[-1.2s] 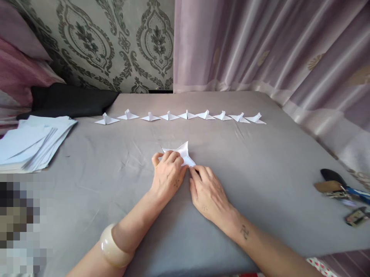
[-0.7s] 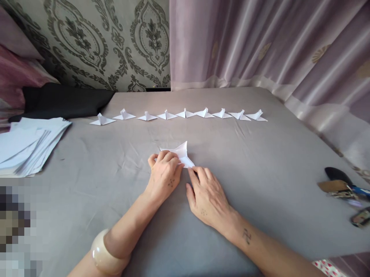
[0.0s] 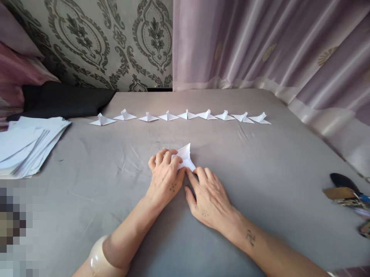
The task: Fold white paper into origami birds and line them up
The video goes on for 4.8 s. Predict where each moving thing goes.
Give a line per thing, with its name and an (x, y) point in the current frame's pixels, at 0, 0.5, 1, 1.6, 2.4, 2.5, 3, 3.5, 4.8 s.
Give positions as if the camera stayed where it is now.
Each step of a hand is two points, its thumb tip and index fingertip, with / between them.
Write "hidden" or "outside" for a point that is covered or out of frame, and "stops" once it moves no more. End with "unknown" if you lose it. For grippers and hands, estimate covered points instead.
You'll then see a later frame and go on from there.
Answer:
left hand: (181, 166)/(181, 165) (179, 165)/(181, 164) (178, 166)/(181, 165) (174, 168)/(178, 168) (161, 173)/(166, 172) (166, 176)/(171, 176) (169, 174)/(172, 176) (169, 171)/(171, 175) (164, 171)/(167, 173)
right hand: (188, 188)/(185, 170) (185, 185)/(184, 170) (187, 186)/(185, 168) (204, 176)/(198, 175) (187, 177)/(184, 177) (186, 178)/(184, 179) (185, 172)/(186, 179) (184, 167)/(186, 174) (185, 166)/(184, 169)

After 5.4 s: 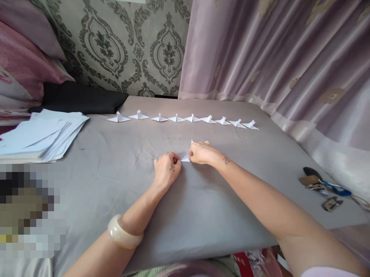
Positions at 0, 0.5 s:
left hand: (177, 161)/(180, 163) (185, 167)/(193, 165)

